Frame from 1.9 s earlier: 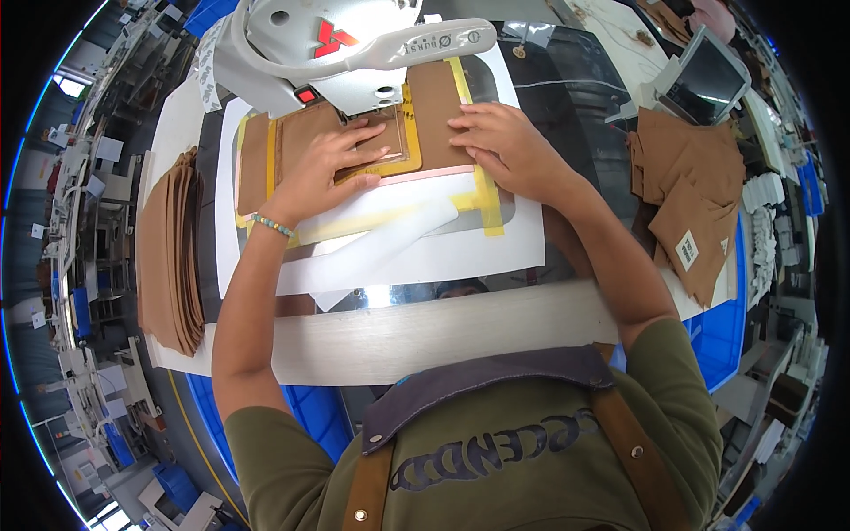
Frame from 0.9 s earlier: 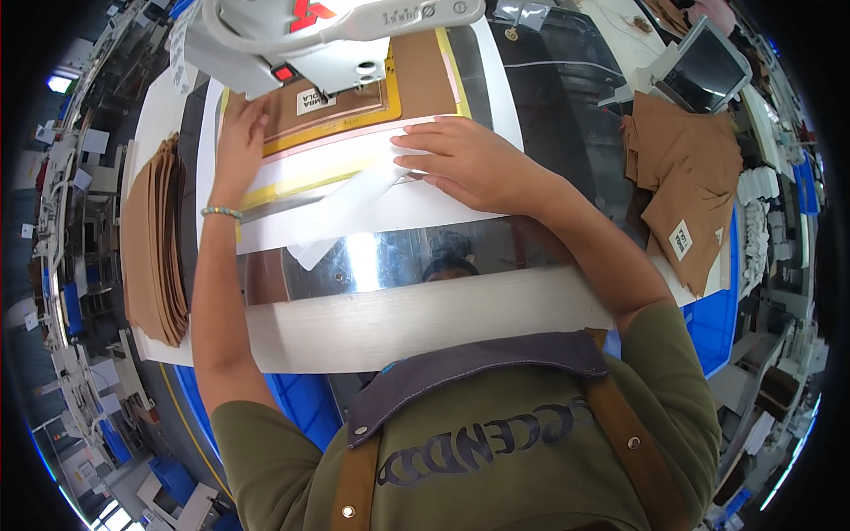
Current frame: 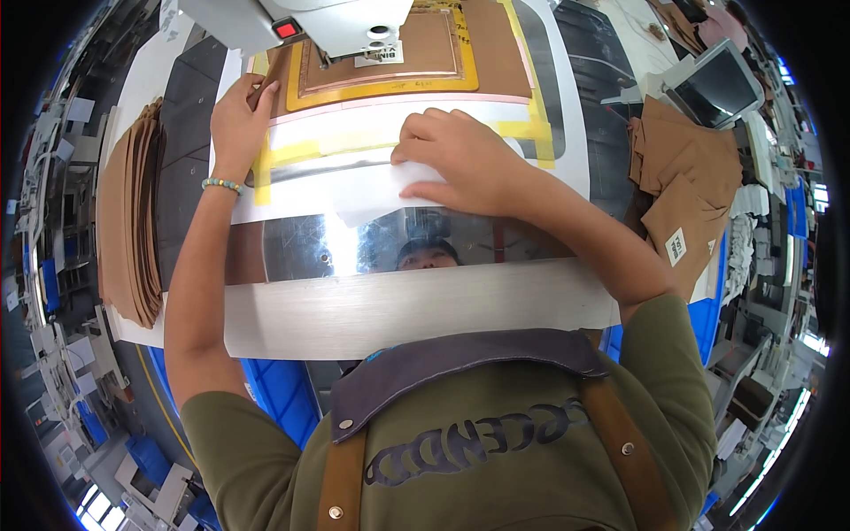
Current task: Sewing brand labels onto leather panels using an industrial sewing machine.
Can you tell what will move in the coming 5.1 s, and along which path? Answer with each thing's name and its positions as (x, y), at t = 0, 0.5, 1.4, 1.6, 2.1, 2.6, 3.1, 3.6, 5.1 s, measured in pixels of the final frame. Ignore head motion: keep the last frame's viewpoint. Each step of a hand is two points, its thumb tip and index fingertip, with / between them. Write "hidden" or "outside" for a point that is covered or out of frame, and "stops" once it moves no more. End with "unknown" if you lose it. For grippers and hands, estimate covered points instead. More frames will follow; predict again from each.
large brown panel: (392, 60) (455, 55) (216, 353) (253, 373) hidden hidden hidden hidden hidden
translucent white strip: (392, 190) (457, 158) (487, 58) (496, 62) (465, 63) (470, 127) (446, 60) (449, 59) (434, 62)
left hand: (275, 84)/(262, 83) (333, 63)/(318, 69) (237, 414)/(214, 404) (276, 418)/(269, 419) (213, 180)/(213, 158) (357, 118)/(364, 94) (386, 125)/(369, 88) (391, 122)/(376, 86) (384, 120)/(374, 86)
right hand: (409, 190)/(403, 169) (467, 170)/(472, 166) (510, 49)/(501, 46) (509, 48)/(502, 46) (460, 57)/(452, 55) (488, 122)/(479, 122) (455, 56)/(436, 58) (454, 53)/(440, 53) (442, 52)/(436, 63)

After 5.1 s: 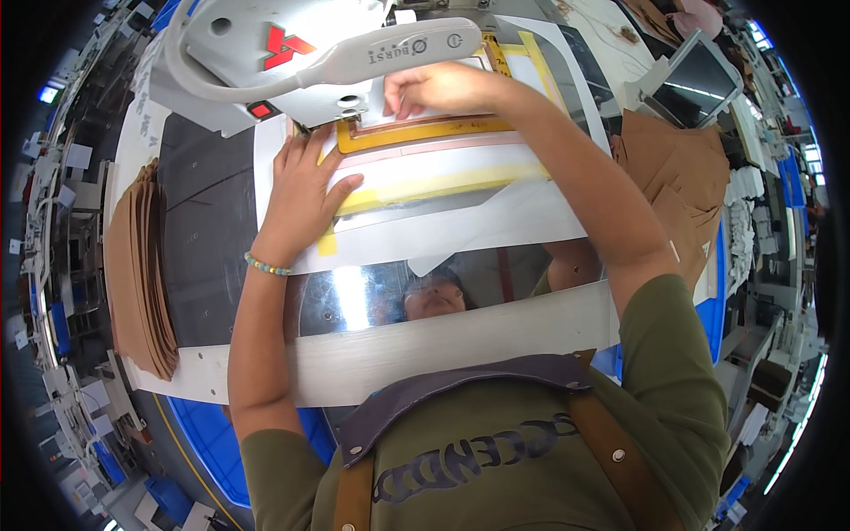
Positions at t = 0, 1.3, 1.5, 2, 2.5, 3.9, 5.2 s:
large brown panel: hidden (124, 277) (162, 244) (247, 192) (315, 153) (428, 98) (476, 92)
left hand: (355, 178)/(343, 143) (99, 261)/(98, 260) (164, 220)/(161, 197) (244, 276)/(245, 248) (232, 241)/(235, 219) (292, 185)/(289, 154) (296, 193)/(302, 157)
right hand: (402, 101)/(398, 113) (491, 100)/(477, 103) (461, 130)/(441, 130) (359, 198)/(341, 188) (442, 163)/(438, 160) (541, 166)/(547, 127) (665, 256)/(669, 251)

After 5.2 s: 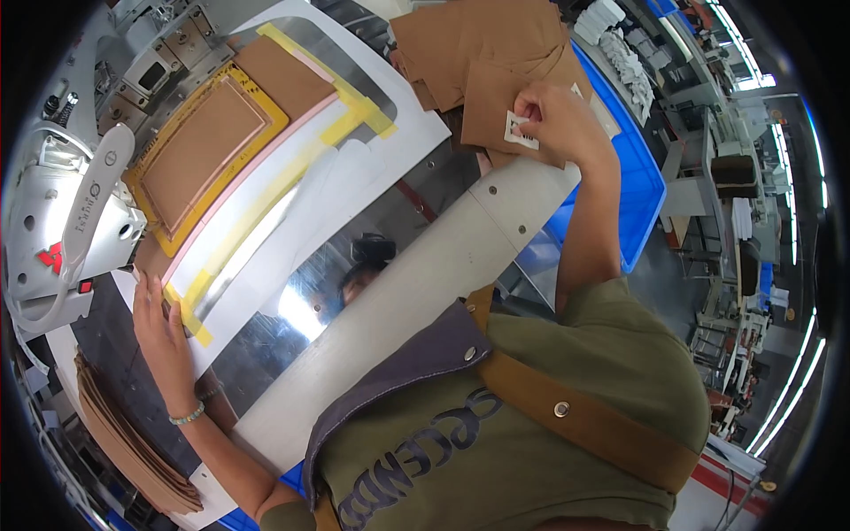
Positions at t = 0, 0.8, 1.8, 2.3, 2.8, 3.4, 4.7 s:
large brown panel: (212, 139) (212, 139) (212, 139) (212, 139) (212, 139) (212, 139) (229, 195)
small brown piece with white label: (511, 117) (454, 25) (195, 161) (199, 167) (205, 155) (195, 153) (227, 203)
left hand: (167, 306)/(154, 276) (176, 307)/(155, 278) (155, 231)/(158, 201) (148, 239)/(145, 216) (152, 240)/(146, 222) (141, 218)/(146, 198) (157, 287)/(156, 273)
right hand: (525, 129)/(527, 121) (460, 23)/(464, 23) (195, 150)/(186, 157) (192, 200)/(176, 225) (193, 204)/(179, 231) (188, 198)/(175, 220) (200, 208)/(186, 224)

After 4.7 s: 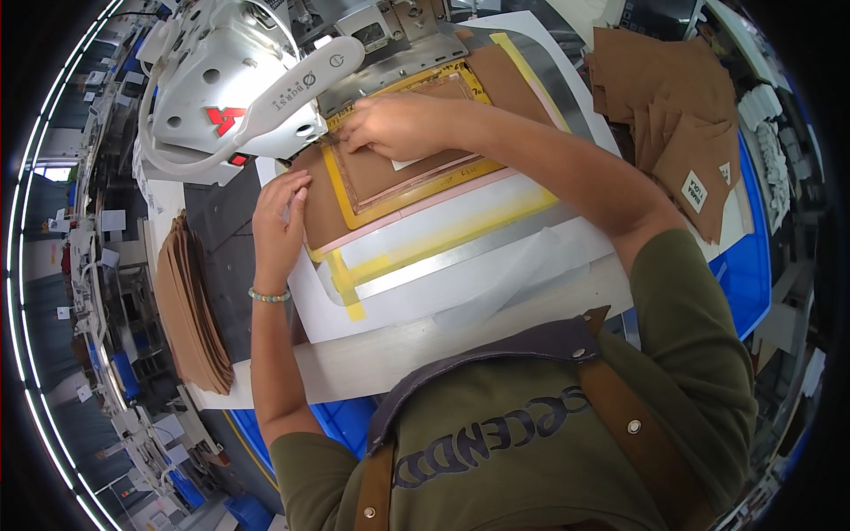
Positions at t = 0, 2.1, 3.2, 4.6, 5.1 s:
large brown panel: (418, 143) (359, 179) (301, 206) (291, 198) (285, 168)
small brown piece with white label: (405, 149) (372, 169) (317, 190) (309, 185) (300, 157)
left hand: (302, 192)/(306, 180) (388, 193)/(383, 158) (330, 193)/(330, 164) (343, 221)/(350, 189) (330, 181)/(339, 155)
right hand: (374, 143)/(353, 151) (438, 141)/(414, 131) (432, 152)/(407, 146) (441, 132)/(408, 124) (441, 119)/(417, 112)

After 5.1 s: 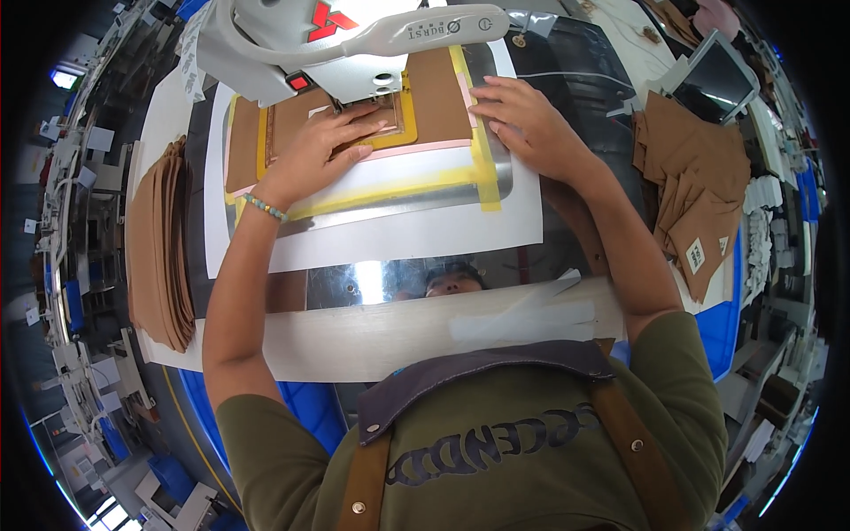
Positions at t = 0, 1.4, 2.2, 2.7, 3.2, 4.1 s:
large brown panel: (345, 117) (331, 103) (448, 79) (314, 131) (215, 359) hidden
small brown piece with white label: (332, 117) (331, 95) (331, 95) (306, 125) (224, 371) hidden
translucent white strip: (521, 316) (497, 339) (462, 153) (443, 168) (462, 148) (465, 121)
left hand: (367, 150)/(384, 126) (253, 145)/(255, 123) (347, 112)/(328, 102) (216, 161)/(213, 167) (219, 427)/(199, 417) (172, 252)/(171, 231)
right hand: (499, 124)/(478, 110) (524, 349)/(526, 326) (483, 148)/(474, 131) (486, 155)/(472, 150) (509, 141)/(491, 137) (484, 123)/(475, 109)

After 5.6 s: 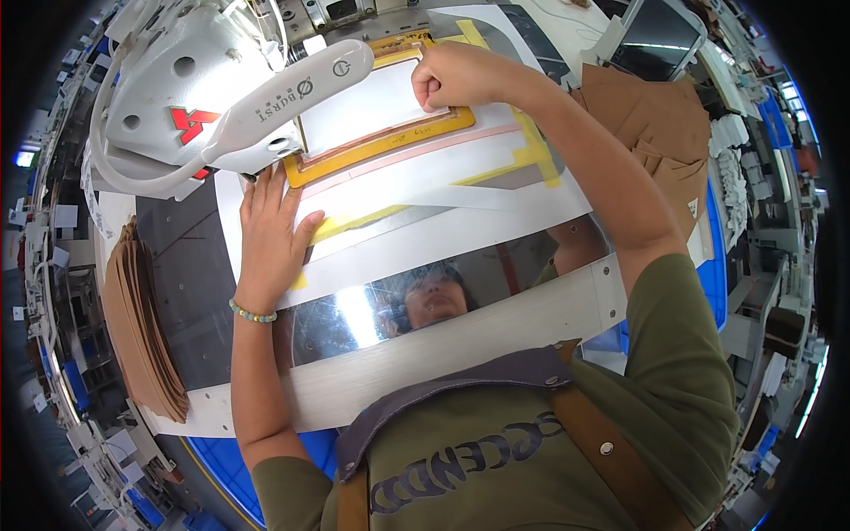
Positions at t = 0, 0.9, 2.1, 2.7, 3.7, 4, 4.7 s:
large brown panel: hidden hidden (124, 331) (112, 319) (203, 274) (197, 267) (217, 245)
right hand: (436, 105)/(436, 107) (421, 64)/(409, 72) (444, 219)/(416, 209) (439, 207)/(418, 200) (278, 286)/(261, 236) (248, 234)/(244, 171) (308, 227)/(303, 228)

